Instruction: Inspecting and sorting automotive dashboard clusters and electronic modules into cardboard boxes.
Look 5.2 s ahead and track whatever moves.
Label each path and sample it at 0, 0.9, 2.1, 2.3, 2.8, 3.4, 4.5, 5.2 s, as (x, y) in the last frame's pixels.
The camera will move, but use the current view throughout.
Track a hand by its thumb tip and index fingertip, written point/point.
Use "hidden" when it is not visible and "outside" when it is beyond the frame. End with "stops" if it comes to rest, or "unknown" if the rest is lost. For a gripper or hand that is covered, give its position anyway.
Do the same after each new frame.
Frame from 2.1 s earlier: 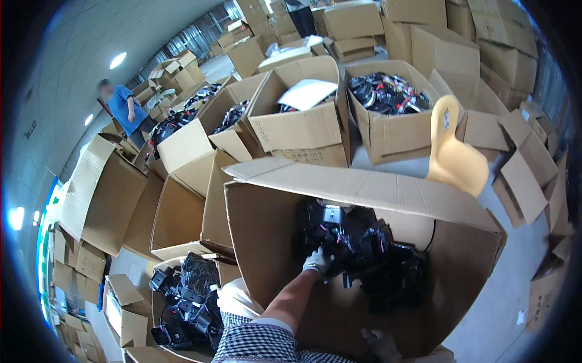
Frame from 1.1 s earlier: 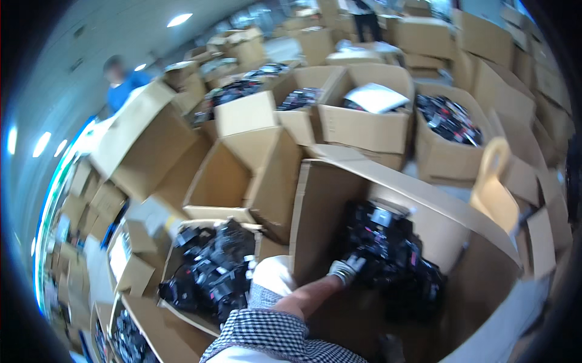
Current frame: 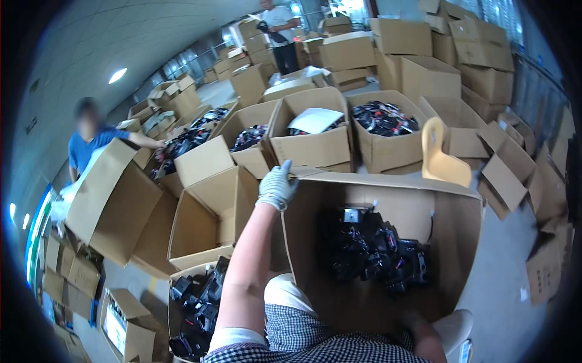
square film-wrapped dashboard display: (351, 217) (351, 217) (351, 217) (351, 217) (356, 225) (341, 270) (287, 340) (283, 360)
left hand: (301, 177)/(294, 158) (302, 177)/(294, 157) (355, 252)/(353, 230) (363, 265)/(358, 251) (347, 250)/(348, 244) (328, 279)/(333, 281) (276, 332)/(278, 327) (277, 334)/(277, 322)
right hand: (411, 323)/(410, 321) (407, 324)/(408, 322) (405, 330)/(404, 330) (400, 332)/(401, 332) (394, 338)/(394, 336) (392, 303)/(389, 302) (310, 309)/(314, 310) (306, 313)/(309, 312)

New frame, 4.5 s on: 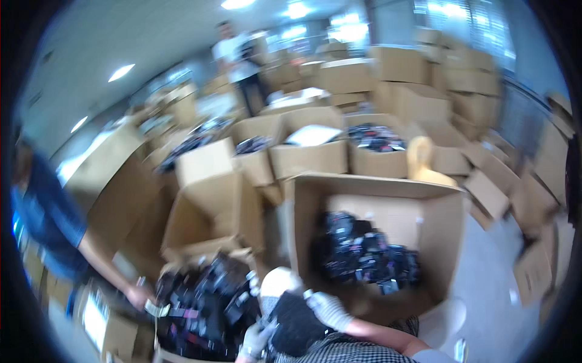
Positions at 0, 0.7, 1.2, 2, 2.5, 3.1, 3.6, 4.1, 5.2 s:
square film-wrapped dashboard display: (295, 324) (304, 335) (285, 317) (290, 325) (287, 329) (290, 332) (270, 313) (214, 315) (201, 268)
bundle of dashboard clusters with red and white connectors: hidden (196, 309) (196, 309) (196, 309) (196, 309) (196, 309) (196, 309) (196, 309) (204, 326)
left hand: (275, 324)/(276, 321) (287, 315)/(286, 303) (316, 327)/(321, 325) (315, 355)/(315, 352) (278, 338)/(266, 328) (281, 345)/(278, 335) (259, 334)/(256, 327) (209, 333)/(205, 327) (183, 330)/(182, 327)
right hand: (311, 297)/(313, 301) (310, 298)/(311, 299) (330, 323)/(331, 321) (327, 354)/(325, 354) (325, 351)/(320, 355) (325, 352)/(320, 356) (324, 352)/(327, 352) (322, 356)/(334, 356) (322, 343)/(318, 347)

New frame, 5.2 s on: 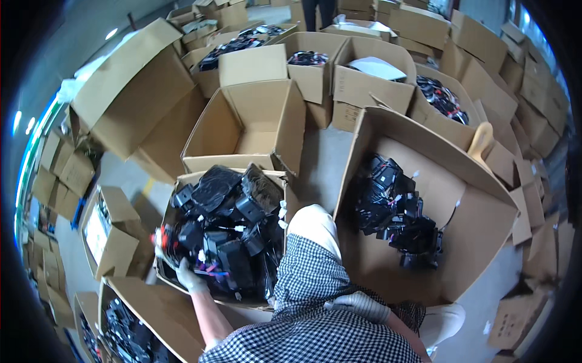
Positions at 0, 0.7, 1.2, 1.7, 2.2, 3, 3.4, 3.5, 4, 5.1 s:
bundle of dashboard clusters with red and white connectors: (207, 250) (180, 179) (231, 198) (275, 234) (271, 241) (272, 256) (274, 258) (275, 258) (269, 255) (268, 256)
left hand: (184, 255)/(183, 250) (135, 188)/(112, 168) (199, 164)/(177, 144) (320, 261)/(325, 253) (320, 270)/(329, 252) (302, 297)/(300, 284) (314, 286)/(315, 276) (314, 283)/(318, 272) (314, 284)/(329, 272) (328, 275)/(328, 270)
right hand: (333, 307)/(326, 307) (338, 306)/(330, 306) (342, 306)/(332, 306) (392, 260)/(380, 262) (389, 267)/(378, 267) (352, 279)/(350, 274) (350, 285)/(350, 279) (341, 288)/(341, 283) (341, 286)/(341, 278) (346, 271)/(348, 267)

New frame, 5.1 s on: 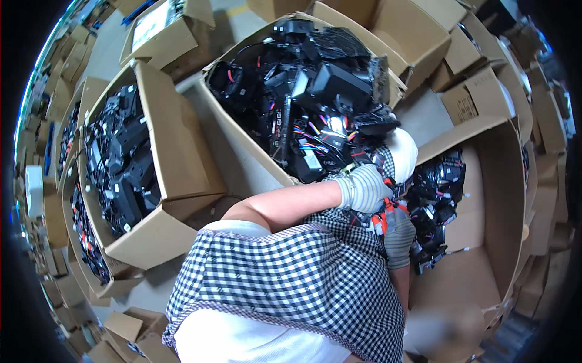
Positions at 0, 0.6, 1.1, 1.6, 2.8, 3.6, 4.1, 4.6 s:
bundle of dashboard clusters with red and white connectors: (336, 141) (353, 148) (355, 154) (359, 158) (353, 150) (357, 174) (379, 177) (364, 179)
left hand: (377, 203)/(378, 198) (406, 217)/(412, 213) (362, 231)/(371, 228) (358, 175)/(352, 174) (365, 227)/(375, 216) (394, 258)/(396, 252) (389, 246)/(388, 243) (387, 243)/(385, 238)
right hand: (389, 213)/(392, 211) (414, 225)/(414, 224) (363, 242)/(371, 236) (374, 248)/(383, 240) (377, 234)/(369, 225) (402, 263)/(395, 260) (390, 254)/(388, 247) (416, 251)/(422, 243)

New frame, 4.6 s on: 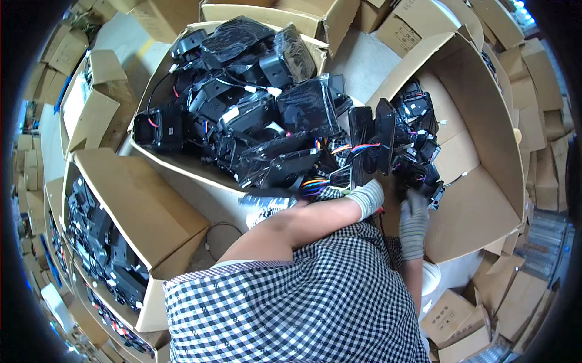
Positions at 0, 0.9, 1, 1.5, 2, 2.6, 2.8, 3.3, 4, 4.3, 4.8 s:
bundle of dashboard clusters with red and white connectors: (323, 154) (323, 154) (322, 156) (326, 157) (316, 160) (325, 167) (325, 170) (307, 168) (298, 150) (289, 108) (109, 171)
left hand: (374, 205)/(371, 201) (380, 201)/(377, 198) (380, 199)/(377, 197) (383, 203)/(381, 202) (379, 206)/(376, 206) (380, 193)/(378, 196) (383, 191)/(382, 195) (386, 217)/(390, 206) (354, 197)/(355, 192) (284, 113)/(285, 103) (37, 222)/(36, 207)
right hand: (404, 203)/(407, 193) (270, 169)/(264, 105) (280, 179)/(280, 112) (299, 203)/(290, 185) (305, 214)/(295, 195) (399, 203)/(398, 193) (403, 205)/(395, 203) (413, 208)/(405, 211) (406, 228)/(398, 230) (408, 229)/(401, 229) (401, 215)/(395, 214)

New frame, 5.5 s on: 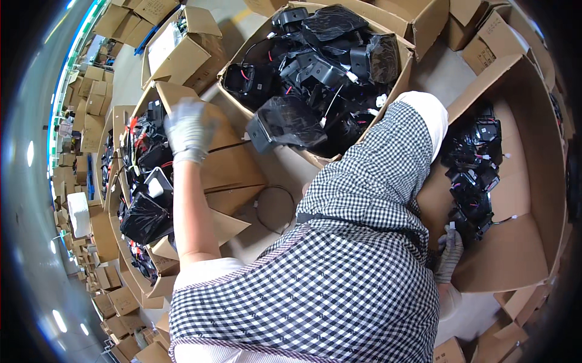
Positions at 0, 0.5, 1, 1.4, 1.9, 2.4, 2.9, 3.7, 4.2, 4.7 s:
film-wrapped dashboard display with metal bracket: (284, 125) (232, 103) (335, 23) (365, 26) stops
small black module with white connector: hidden hidden (469, 160) (469, 160) (456, 151) (480, 182) (464, 209) (455, 202) (434, 193) (439, 192)
left hand: (208, 127)/(195, 116) (198, 70)/(199, 63) (266, 7)/(269, 7) (478, 159)/(488, 149) (479, 161)/(474, 153) (475, 194)/(472, 190) (457, 229)/(457, 228) (448, 216)/(447, 218) (430, 214)/(431, 207) (451, 212)/(447, 206)
right hand: (452, 231)/(446, 229) (449, 229)/(440, 235) (448, 249)/(439, 248) (476, 239)/(467, 236) (471, 231)/(464, 233) (479, 229)/(471, 232) (461, 237)/(459, 238) (447, 229)/(442, 225) (423, 239)/(416, 234) (423, 239)/(416, 232)

